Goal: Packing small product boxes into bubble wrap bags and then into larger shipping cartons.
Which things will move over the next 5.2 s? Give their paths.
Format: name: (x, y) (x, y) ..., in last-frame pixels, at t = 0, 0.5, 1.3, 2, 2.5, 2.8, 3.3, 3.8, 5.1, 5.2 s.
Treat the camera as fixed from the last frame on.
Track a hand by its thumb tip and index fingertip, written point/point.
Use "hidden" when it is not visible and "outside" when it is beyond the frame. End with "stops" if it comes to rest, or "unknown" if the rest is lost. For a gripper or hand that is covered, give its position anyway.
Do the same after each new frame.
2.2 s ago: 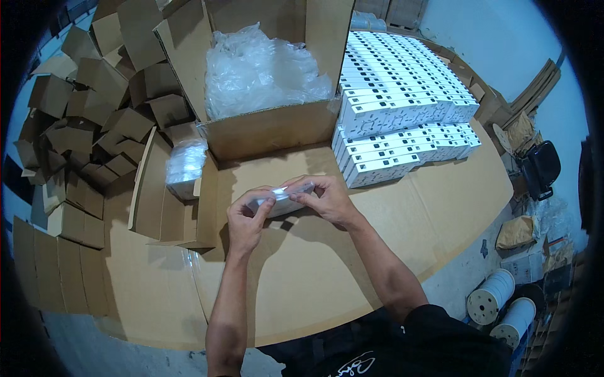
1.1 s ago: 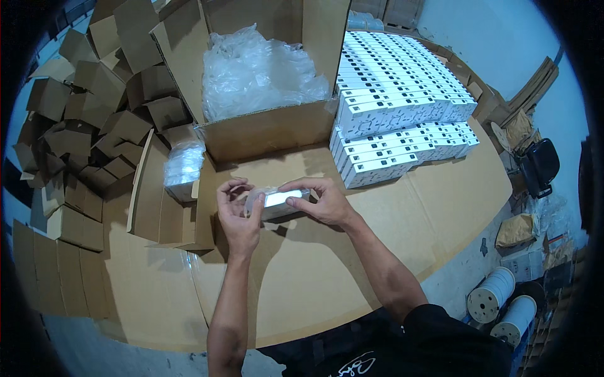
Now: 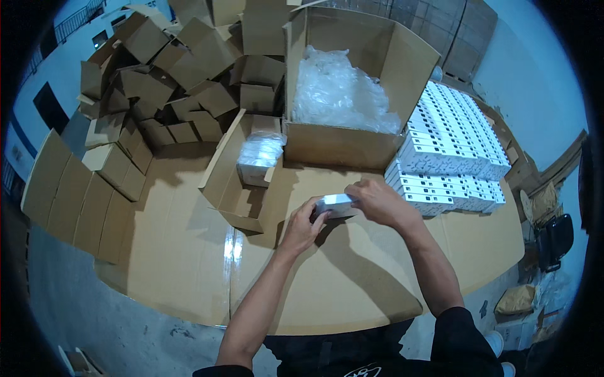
white product box in bubble wrap: (337, 205) (258, 155) (255, 166) (258, 172) (259, 176) (253, 176) stops
small white box with red logo: hidden hidden hidden hidden hidden hidden hidden (440, 210) (344, 186) (343, 181)
left hand: (329, 217)/(323, 200) (317, 255)/(314, 242) (318, 251)/(315, 239) (319, 251)/(317, 240) (318, 254)/(316, 242) (303, 251)/(302, 239) (323, 215)/(324, 204) (323, 205)/(327, 194) (325, 189)/(327, 184) (329, 194)/(327, 178)
right hand: (355, 202)/(352, 196) (280, 162)/(277, 149) (282, 169)/(278, 154) (271, 169)/(272, 159) (269, 176)/(266, 164) (265, 194)/(267, 167) (397, 238)/(399, 227) (436, 216)/(445, 203) (356, 205)/(356, 194) (357, 195)/(359, 190)

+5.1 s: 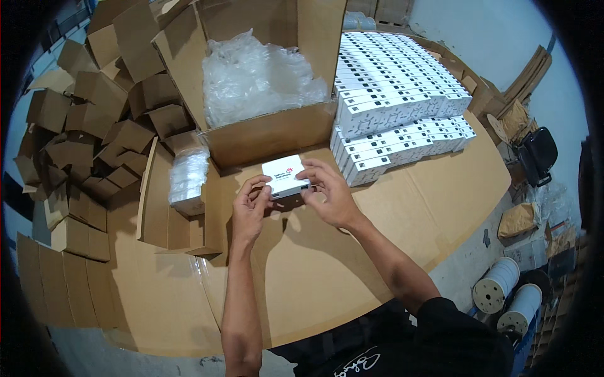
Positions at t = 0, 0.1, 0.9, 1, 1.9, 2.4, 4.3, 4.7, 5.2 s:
clear bubble wrap bag: hidden hidden hidden hidden hidden (227, 49) (298, 214) (307, 200) (310, 202)
left hand: (267, 186)/(269, 178) (274, 189)/(266, 173) (270, 194)/(264, 177) (272, 194)/(263, 177) (246, 48)/(241, 43) (242, 49)/(235, 38) (282, 204)/(273, 204) (280, 214)/(271, 210) (290, 221)/(282, 212)
right hand: (305, 192)/(301, 180) (304, 180)/(305, 174) (304, 185)/(309, 165) (304, 187)/(309, 163) (315, 197)/(314, 172) (313, 195)/(312, 175) (308, 202)/(308, 200) (326, 188)/(323, 188) (330, 187)/(328, 187)

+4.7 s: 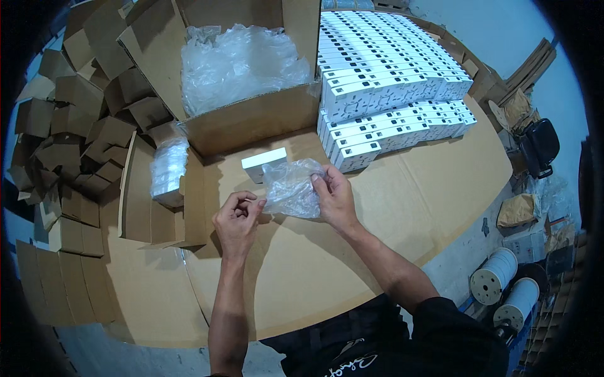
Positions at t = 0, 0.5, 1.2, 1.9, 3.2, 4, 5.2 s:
clear bubble wrap bag: (293, 188) (295, 192) (286, 201) (291, 211) (285, 215) (285, 204) (285, 209)
left hand: (264, 204)/(255, 199) (274, 212)/(265, 202) (247, 196)/(243, 193) (258, 193)/(256, 194) (257, 192)/(262, 196) (289, 215)/(277, 194) (292, 211)/(280, 191)
right hand: (313, 176)/(309, 176) (316, 175)/(314, 174) (307, 184)/(307, 181) (307, 176)/(305, 179) (291, 201)/(295, 187) (306, 179)/(313, 170) (284, 195)/(283, 187)

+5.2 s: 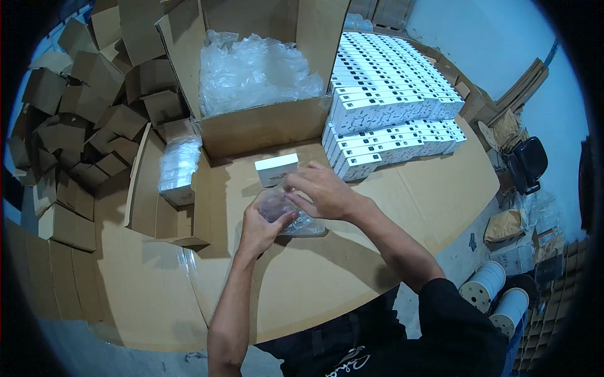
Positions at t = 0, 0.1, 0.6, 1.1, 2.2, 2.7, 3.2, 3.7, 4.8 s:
small white box with red logo: (277, 169) (277, 169) (277, 169) (277, 169) (284, 138) (279, 173) (277, 188) (280, 200) (280, 201)
clear bubble wrap bag: (291, 213) (290, 214) (298, 215) (297, 211) (275, 203) (274, 204) (281, 208) (281, 199) (280, 198)
left hand: (297, 215)/(285, 196) (296, 215)/(284, 196) (303, 231)/(288, 202) (299, 228)/(286, 199) (280, 227)/(269, 197) (277, 222)/(265, 195) (272, 199)/(270, 191) (270, 190)/(267, 185) (270, 198)/(269, 192)
right hand: (291, 199)/(291, 191) (290, 200)/(289, 192) (283, 193)/(277, 191) (279, 180)/(283, 191) (303, 148)/(314, 141) (297, 161)/(304, 156) (291, 170)/(294, 162) (292, 179)/(286, 178) (291, 195)/(286, 184)

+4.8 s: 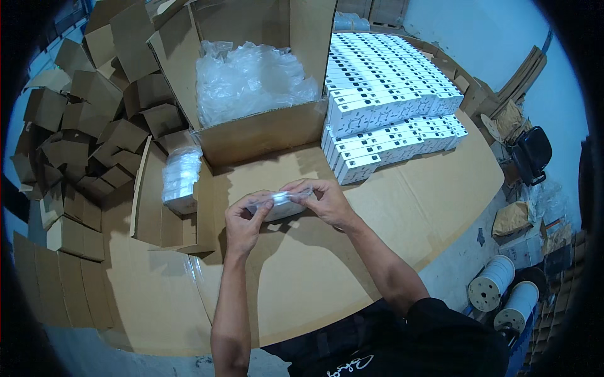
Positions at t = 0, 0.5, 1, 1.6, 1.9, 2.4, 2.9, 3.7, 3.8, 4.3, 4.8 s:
small white box with red logo: (281, 206) (281, 205) (285, 205) (280, 203) (280, 188) (184, 177) (177, 198) (185, 208) (185, 211) stops
clear bubble wrap bag: (281, 204) (281, 202) (285, 204) (278, 203) (278, 188) (180, 177) (174, 197) (184, 207) stops
left hand: (271, 203)/(270, 198) (261, 194)/(253, 203) (268, 198)/(262, 188) (279, 206)/(273, 193) (276, 229)/(256, 209) (278, 289)/(261, 268) (278, 289)/(265, 269) (276, 290)/(263, 270) (276, 291)/(263, 270) (271, 285)/(260, 260) (278, 211)/(274, 190)
right hand: (292, 200)/(287, 189) (292, 188)/(295, 174) (288, 206)/(283, 193) (293, 200)/(288, 190) (296, 184)/(292, 175) (211, 179)/(207, 161) (196, 189)/(192, 176) (199, 199)/(191, 193) (199, 202)/(192, 193) (240, 223)/(233, 202) (362, 182)/(364, 163)

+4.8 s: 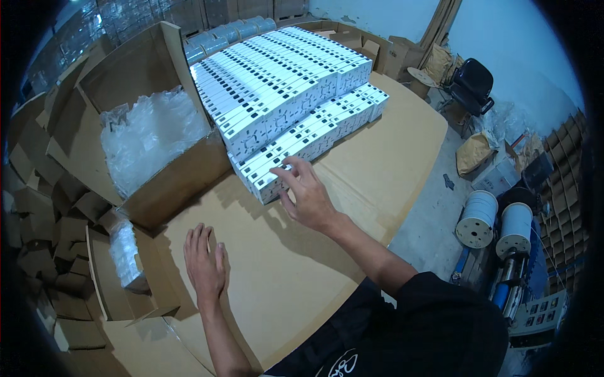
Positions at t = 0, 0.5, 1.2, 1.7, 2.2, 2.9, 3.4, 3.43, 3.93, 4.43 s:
small white box with red logo: (275, 188) (279, 193) (210, 228) (184, 218) (198, 219) (190, 219) stops
clear bubble wrap bag: hidden hidden hidden hidden hidden hidden hidden hidden (136, 119) (109, 69)
left hand: (219, 248)/(208, 231) (216, 245)/(207, 228) (192, 237)/(196, 230) (185, 234)/(172, 223) (195, 235)/(183, 223) (162, 230)/(155, 223) (140, 108)/(133, 103) (141, 107)/(134, 102) (148, 113)/(143, 111) (105, 72)/(109, 72)
right hand: (284, 193)/(276, 174) (294, 196)/(285, 180) (230, 225)/(217, 214) (211, 217)/(212, 209) (222, 216)/(221, 203) (237, 224)/(228, 206) (233, 221)/(225, 211) stops

